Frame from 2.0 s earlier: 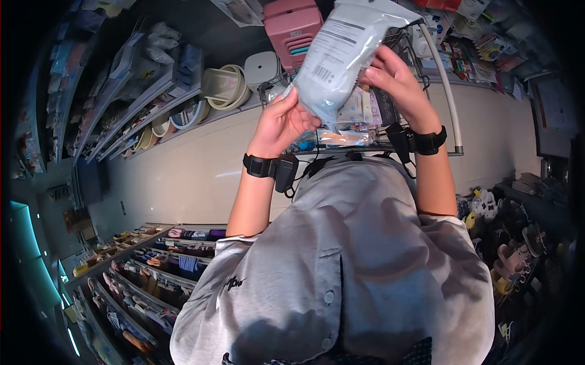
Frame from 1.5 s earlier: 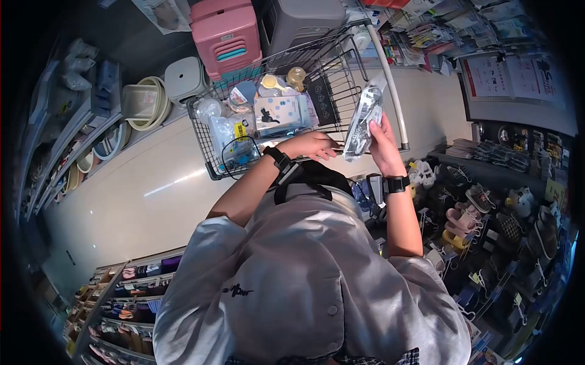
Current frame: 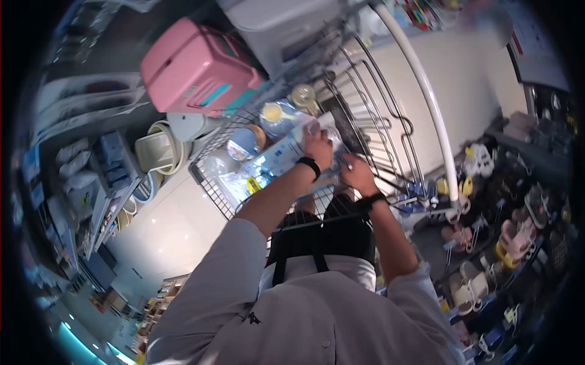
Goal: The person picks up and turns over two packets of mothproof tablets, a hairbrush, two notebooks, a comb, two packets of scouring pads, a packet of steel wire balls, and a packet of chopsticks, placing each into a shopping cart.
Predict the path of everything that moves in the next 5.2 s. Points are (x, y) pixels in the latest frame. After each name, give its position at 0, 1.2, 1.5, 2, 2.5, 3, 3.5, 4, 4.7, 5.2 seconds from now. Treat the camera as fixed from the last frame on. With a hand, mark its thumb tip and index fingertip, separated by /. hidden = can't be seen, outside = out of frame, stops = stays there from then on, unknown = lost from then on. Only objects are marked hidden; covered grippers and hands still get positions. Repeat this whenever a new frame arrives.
steel wire scourer packet: (339, 161) (406, 197) stops
steel wire scourer packet: hidden hidden hidden hidden hidden hidden hidden hidden (502, 336) (519, 326)
wire shopping cart: (315, 146) (334, 148) (347, 153) (364, 123) stops
dotted notebook with black cat: (291, 151) (341, 180) stops
left hand: (328, 156)/(331, 141) (219, 205)/(204, 196) (88, 247)/(65, 223) unknown
right hand: (346, 165)/(346, 155) (465, 178)/(474, 170) (482, 191)/(500, 175) unknown

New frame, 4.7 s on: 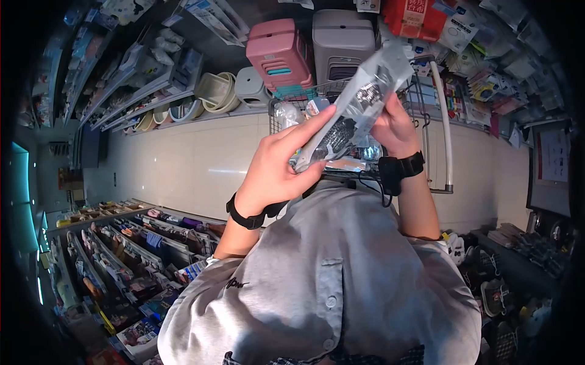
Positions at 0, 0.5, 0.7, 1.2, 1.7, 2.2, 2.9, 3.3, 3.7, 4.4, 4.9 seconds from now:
steel wire scourer packet: (355, 108) (389, 139) (374, 121) (350, 113) (333, 132) (335, 134) (309, 126) (325, 130) (337, 156) (317, 163) (341, 159)
left hand: (320, 163)/(327, 111) (346, 180)/(341, 155) (353, 176)/(347, 133) (328, 147)/(325, 116) (306, 136)/(320, 126) (313, 143)/(334, 150) (299, 145)/(329, 145) (306, 143)/(317, 137) (310, 157)/(310, 137) (298, 165)/(299, 151) (328, 154)/(326, 147)
right hand: (393, 94)/(366, 75) (423, 125)/(401, 91) (409, 102)/(373, 80) (371, 130)/(365, 94) (365, 104)/(365, 101) (363, 111)/(363, 117) (353, 120)/(347, 108) (356, 122)/(345, 114) (350, 166)/(340, 139) (332, 169)/(332, 154) (353, 161)/(362, 160)

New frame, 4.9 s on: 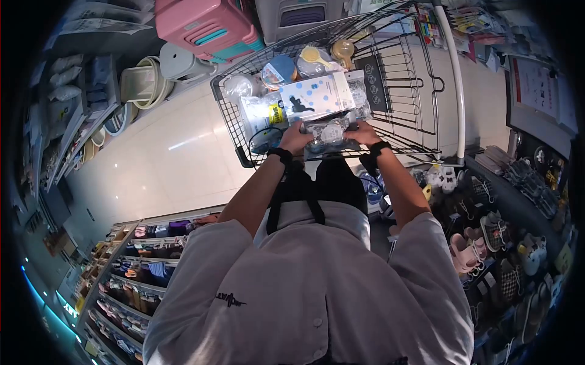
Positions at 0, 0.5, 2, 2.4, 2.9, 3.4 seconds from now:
steel wire scourer packet: (327, 134) (326, 134) (343, 147) (343, 147) (343, 147) hidden
wire shopping cart: (329, 96) (329, 96) (345, 90) (371, 107) (358, 98) (358, 98)
left hand: (312, 135)/(305, 123) (309, 131)/(297, 128) (262, 149)/(249, 146) (260, 181)/(256, 178) unknown
right hand: (343, 135)/(350, 126) (337, 133)/(342, 130) (455, 151)/(460, 152) (465, 185)/(477, 178) unknown

